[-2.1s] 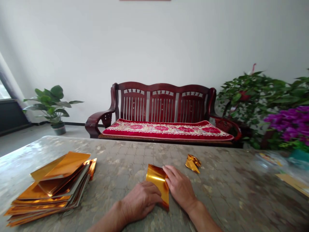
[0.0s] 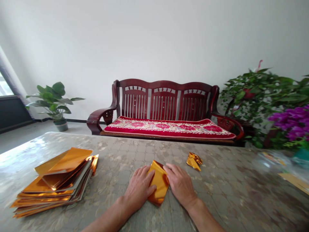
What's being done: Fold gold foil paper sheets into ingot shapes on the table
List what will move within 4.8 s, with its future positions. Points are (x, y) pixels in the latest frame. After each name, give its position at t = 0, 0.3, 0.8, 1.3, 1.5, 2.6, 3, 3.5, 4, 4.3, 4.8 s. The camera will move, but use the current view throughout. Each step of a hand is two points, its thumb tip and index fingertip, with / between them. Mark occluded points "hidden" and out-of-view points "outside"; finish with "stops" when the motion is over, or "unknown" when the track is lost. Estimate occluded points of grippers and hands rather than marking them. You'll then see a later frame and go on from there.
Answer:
gold foil sheet with white back: (158, 182) (159, 185) (162, 182) (168, 177) (171, 169) (161, 170) (157, 175) (160, 174) (161, 174) (157, 175) (158, 175)
curled gold foil sheet: hidden (159, 165) (158, 178) (158, 194) (155, 184) (123, 164) stops
left hand: (153, 186)/(156, 172) (152, 185)/(155, 168) (153, 187)/(155, 166) (159, 192)/(158, 178) (153, 190)/(153, 174) (145, 176)/(159, 165) (148, 189)/(156, 183) (156, 189)/(157, 190) (155, 187)/(155, 192) (154, 186)/(151, 192) (153, 184)/(149, 190)
right hand: (170, 174)/(163, 167) (169, 173)/(166, 174) (174, 170)/(171, 169) (181, 168)/(181, 167) (183, 166)/(183, 163) (176, 178)/(167, 174) (172, 187)/(164, 189) (168, 187)/(165, 192) (169, 184)/(165, 188) (170, 188)/(166, 184) (168, 183)/(168, 188)

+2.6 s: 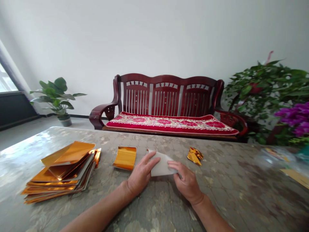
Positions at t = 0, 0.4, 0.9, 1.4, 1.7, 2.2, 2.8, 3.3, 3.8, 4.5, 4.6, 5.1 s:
gold foil sheet with white back: (162, 164) (157, 169) (161, 167) (162, 168) (158, 168) stops
left hand: (146, 170)/(159, 159) (149, 182)/(157, 176) (157, 181)/(158, 183) (156, 180)/(156, 185) (155, 179)/(152, 184) (153, 177)/(150, 182) (151, 176)/(148, 180) stops
right hand: (177, 172)/(167, 167) (172, 180)/(165, 181) (168, 180)/(165, 184) (169, 178)/(165, 181) (170, 181)/(166, 177) (169, 176)/(168, 181) (168, 175)/(170, 180) stops

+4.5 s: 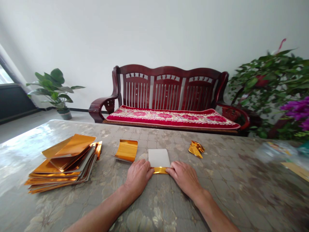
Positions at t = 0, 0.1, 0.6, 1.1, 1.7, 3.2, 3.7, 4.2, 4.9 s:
gold foil sheet with white back: (159, 161) (159, 161) (159, 161) (159, 161) (158, 160) (159, 162) (162, 160) (166, 155) (157, 158)
left hand: (152, 168)/(149, 172) (152, 169)/(149, 172) (152, 168)/(148, 172) (154, 169)/(156, 169) (156, 179)/(160, 176) (148, 177)/(150, 179) (154, 173)/(155, 169) (172, 168)/(163, 168) (162, 178)/(157, 183)
right hand: (167, 168)/(173, 173) (167, 168)/(173, 173) (167, 167)/(173, 172) (168, 167)/(173, 172) (167, 170)/(169, 172) (178, 170)/(175, 168) (174, 169)/(173, 161) (175, 163)/(176, 154) (175, 164)/(171, 162)

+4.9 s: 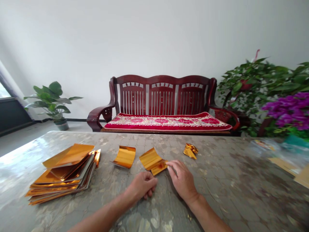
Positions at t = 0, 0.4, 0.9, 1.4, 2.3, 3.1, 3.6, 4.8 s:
gold foil sheet with white back: (153, 161) (154, 161) (155, 161) (156, 163) (157, 163) (159, 165) stops
left hand: (159, 180)/(153, 186) (159, 173)/(156, 165) (154, 170)/(155, 173) (154, 171)/(156, 174) (154, 171)/(156, 176) (153, 169)/(153, 174) (152, 166)/(152, 171) (151, 167)/(152, 167)
right hand: (170, 166)/(166, 165) (173, 167)/(167, 158) (172, 167)/(166, 161) (169, 167)/(165, 165) (169, 167)/(166, 170) stops

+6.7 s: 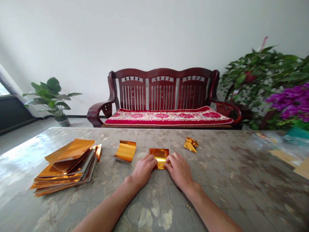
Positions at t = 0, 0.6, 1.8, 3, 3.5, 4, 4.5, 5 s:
left hand: (155, 165)/(156, 168) (153, 175)/(160, 170) (146, 174)/(151, 176) (155, 166)/(156, 166) (155, 164)/(155, 165) (159, 165)/(157, 168) (151, 168)/(159, 162) (150, 168)/(156, 161)
right hand: (166, 163)/(167, 164) (163, 165)/(166, 166) (175, 165)/(170, 162) (175, 165)/(172, 155) (173, 162)/(171, 164) (178, 166)/(172, 160) (172, 166)/(166, 163) (171, 166)/(166, 163)

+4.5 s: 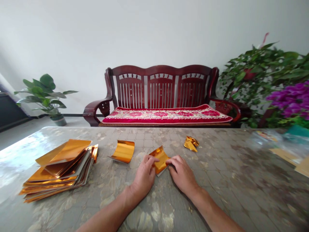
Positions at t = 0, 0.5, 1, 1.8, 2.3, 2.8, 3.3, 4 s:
gold foil sheet with white back: (159, 160) (159, 160) (159, 161) (158, 161) (158, 161) (160, 164) (159, 171) (159, 168)
left hand: (151, 169)/(159, 162) (150, 168)/(156, 161) (153, 165)/(153, 157) (148, 169)/(152, 169) (150, 171)/(157, 171) (160, 175)/(163, 178) (159, 164)/(161, 153) (161, 158)/(160, 159)
right hand: (172, 166)/(166, 164) (172, 166)/(166, 163) (172, 166)/(166, 164) (172, 166)/(166, 164) (173, 168)/(166, 164) (170, 165)/(165, 165) (168, 171)/(164, 165) (169, 167)/(166, 157)

